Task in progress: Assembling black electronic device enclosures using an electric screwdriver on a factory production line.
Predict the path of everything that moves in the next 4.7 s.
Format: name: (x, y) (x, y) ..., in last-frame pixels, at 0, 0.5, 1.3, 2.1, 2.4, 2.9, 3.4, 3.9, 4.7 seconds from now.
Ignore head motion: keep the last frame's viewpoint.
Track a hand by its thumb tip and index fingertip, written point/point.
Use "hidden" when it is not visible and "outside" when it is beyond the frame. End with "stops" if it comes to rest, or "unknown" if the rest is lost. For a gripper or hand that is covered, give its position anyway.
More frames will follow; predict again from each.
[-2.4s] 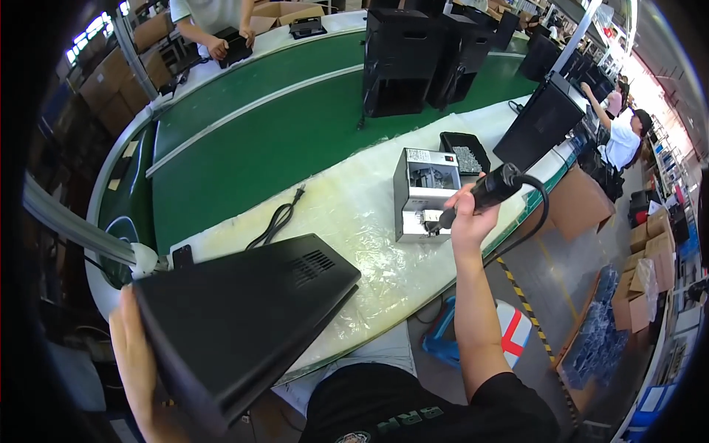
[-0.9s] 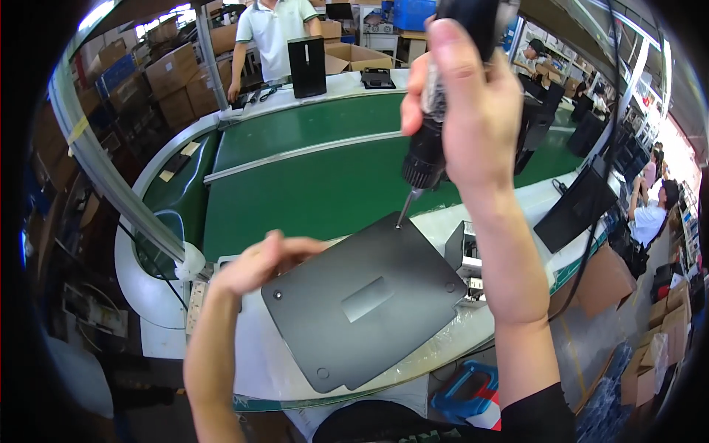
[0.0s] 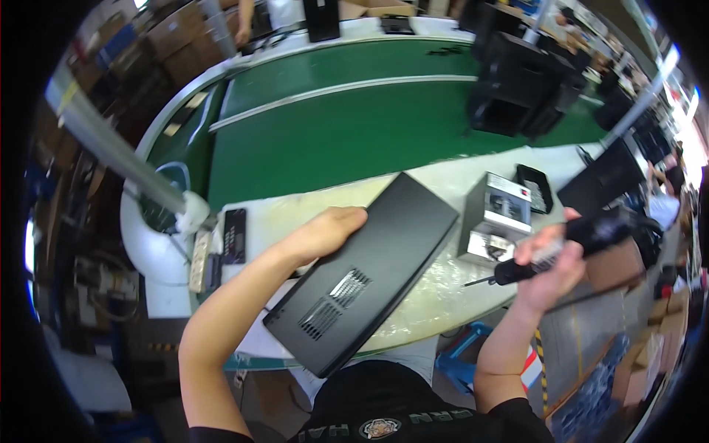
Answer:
black corded electric screwdriver: (559, 246) (389, 174) (348, 160) (550, 238) (558, 249) (536, 274) (260, 290) (209, 271) (561, 245)
black vented enclosure with power cord: (360, 271) (348, 284) (347, 291) (352, 277) (358, 270) (362, 273) (354, 285) (351, 307) (366, 260)
left hand: (360, 215)/(366, 225) (345, 288)/(328, 249) (348, 288)/(324, 250) (283, 334)/(267, 317) (276, 329)/(264, 306) (295, 323)/(284, 304) (307, 319)/(291, 303) (311, 316)/(295, 301) (290, 317)/(287, 295)
right hand: (571, 242)/(563, 206) (370, 185)/(384, 115) (315, 183)/(336, 129) (575, 261)/(565, 172) (551, 236)/(567, 224) (579, 284)/(552, 218) (251, 350)/(268, 213) (195, 312)/(217, 233) (553, 234)/(566, 221)

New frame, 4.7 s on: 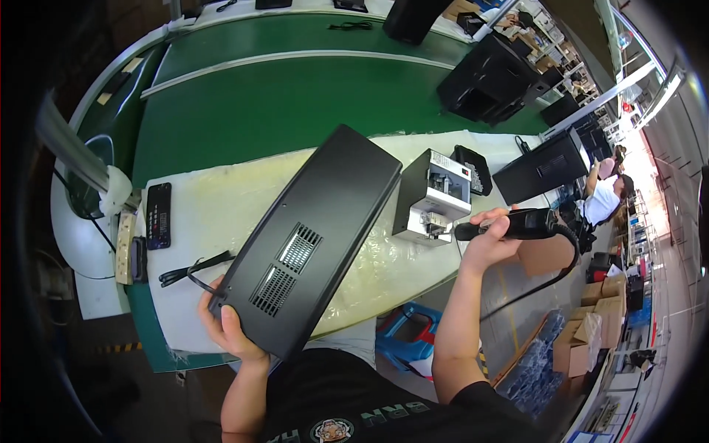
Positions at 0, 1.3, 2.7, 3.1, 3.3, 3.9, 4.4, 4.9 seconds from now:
black corded electric screwdriver: (510, 226) (149, 306) (509, 226) (498, 203) (493, 198) (505, 208) (511, 236) (532, 244)
black vented enclosure with power cord: (305, 238) (281, 266) (392, 48) (419, 51) stops
black vented enclosure with power cord: outside outside outside outside outside (208, 150) (265, 304) (288, 297)
left hand: (225, 308)/(218, 281) (266, 299)/(238, 275) (367, 39)/(373, 76) (395, 8)/(378, 32) outside (107, 105)/(129, 136) (149, 306)/(169, 337) (242, 272)/(232, 249)
right hand: (503, 214)/(514, 203) (139, 372)/(154, 208) (530, 247)/(527, 200) (519, 213)/(511, 181) (516, 207)/(506, 174) (527, 218)/(518, 181) (502, 225)/(515, 216) (542, 244)/(548, 202)

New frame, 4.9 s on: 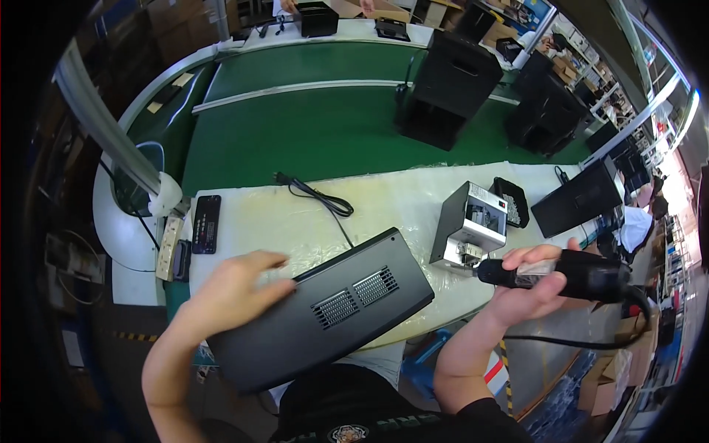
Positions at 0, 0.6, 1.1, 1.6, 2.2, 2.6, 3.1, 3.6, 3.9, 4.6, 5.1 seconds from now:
black corded electric screwdriver: (554, 274) (511, 190) (468, 168) (570, 239) (545, 265) (383, 325) (286, 263) (271, 201) (291, 201) (523, 241) (627, 228)
black vented enclosure with power cord: (323, 312) (327, 315) (326, 317) (312, 320) (312, 320) (312, 320) (312, 320) (312, 320) (312, 320) (310, 310) (323, 273)
left hand: (283, 283)/(275, 262) (350, 304)/(338, 254) (345, 304)/(332, 254) (309, 346)/(318, 295) (149, 189)/(183, 222) (99, 250)/(124, 260) (93, 292)/(112, 291) (97, 329)/(112, 323) (106, 340)/(119, 331) (177, 327)/(194, 317) (311, 260)/(291, 193)
right hand: (562, 274)/(572, 233) (508, 190)/(509, 144) (436, 175)/(449, 137) (553, 220)/(563, 189) (550, 266)/(550, 239) (399, 417)/(393, 179) (237, 319)/(295, 170) (229, 249)/(243, 174) (243, 261)/(268, 177) (513, 236)/(524, 226) (665, 231)/(644, 166)

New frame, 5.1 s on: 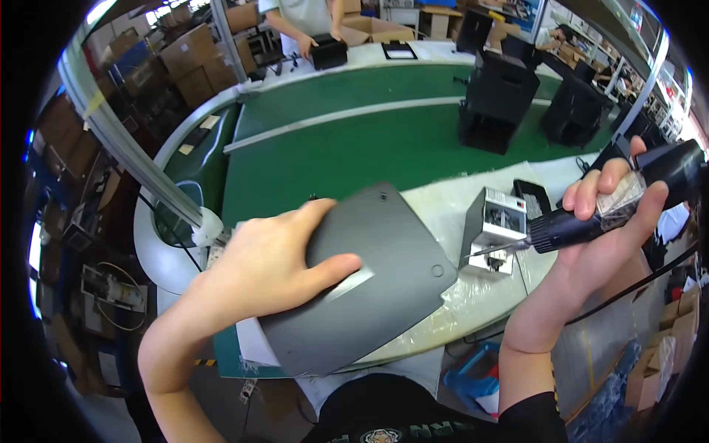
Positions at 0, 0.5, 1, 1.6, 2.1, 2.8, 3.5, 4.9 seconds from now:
black corded electric screwdriver: (620, 199) (467, 12) (398, 10) (569, 228) (550, 244) (342, 161) (447, 172) (281, 224)
black vented enclosure with power cord: (354, 282) (365, 274) (368, 275) (348, 241) (361, 277) (367, 303) (359, 283) (391, 297)
left hand: (334, 262)/(317, 211) (360, 251)/(335, 199) (342, 261)/(327, 202) (280, 252)/(290, 232) (356, 224)/(350, 231) (340, 282)/(326, 264) (289, 322)/(269, 297) (336, 308)/(309, 290)
right hand: (660, 193)/(627, 133) outside outside/(376, 5) (562, 219)/(569, 210) (553, 243)/(544, 212) (314, 181)/(325, 143) (423, 182)/(430, 127) (253, 266)/(274, 196)

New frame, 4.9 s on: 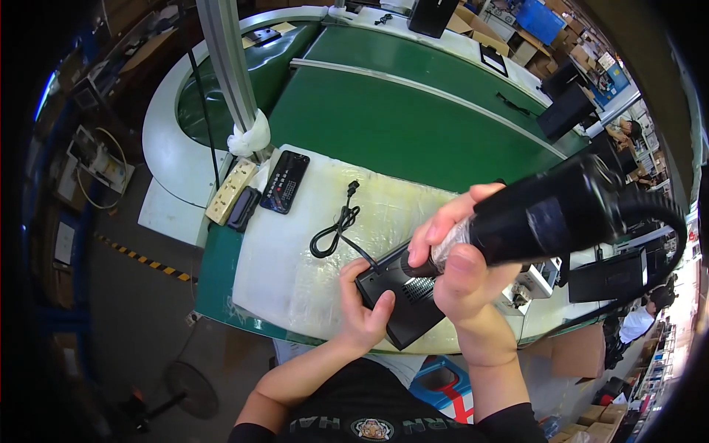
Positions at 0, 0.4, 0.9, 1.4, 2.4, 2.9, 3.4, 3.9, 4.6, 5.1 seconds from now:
black corded electric screwdriver: (510, 227) (496, 211) (601, 309) (576, 316) (466, 231) (510, 227) (594, 327) (564, 257) (463, 241) (474, 250)
black vented enclosure with power cord: (415, 293) (418, 297) (449, 257) (440, 259) (408, 299) (411, 289) (510, 167) (546, 130) (544, 136) (544, 136)
left hand: (388, 295)/(366, 265) (388, 296)/(365, 266) (368, 290)/(348, 258) (370, 293)/(349, 259) (389, 302)/(364, 263) (373, 309)/(370, 264) (484, 174)/(482, 187) (511, 79)/(503, 110) (383, 232)/(381, 237) (391, 247)/(392, 245)
right hand: (459, 263)/(475, 176) (431, 250)/(443, 181) (601, 298)/(608, 289) (589, 318)/(586, 287) (404, 267)/(432, 184) (500, 276)/(493, 165) (607, 346)/(621, 303) (566, 270)/(561, 235) (464, 226)/(461, 230) (481, 238)/(475, 241)

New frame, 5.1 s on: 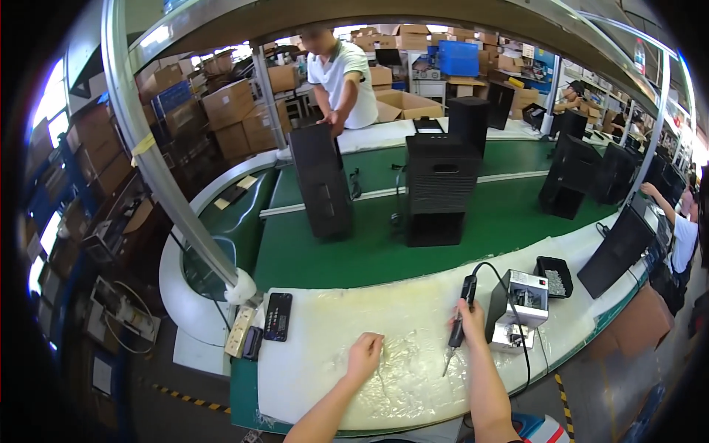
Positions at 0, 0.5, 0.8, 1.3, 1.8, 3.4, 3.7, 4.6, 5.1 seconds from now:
black corded electric screwdriver: (462, 312) (465, 311) (462, 311) (458, 311) (465, 312) (460, 277) (456, 273) (553, 316) (395, 329)
black vented enclosure with power cord: (321, 181) (336, 189) (336, 191) (350, 258) (320, 324) (377, 389) (376, 390) (363, 388) (367, 393)
left hand: (380, 340)/(381, 339) (349, 194)/(343, 171) (344, 179)/(330, 161) (404, 290)/(384, 278) (232, 304)/(241, 317) (426, 358)/(415, 322) (426, 357)/(414, 321) (335, 385)/(331, 351) (350, 382)/(339, 352)

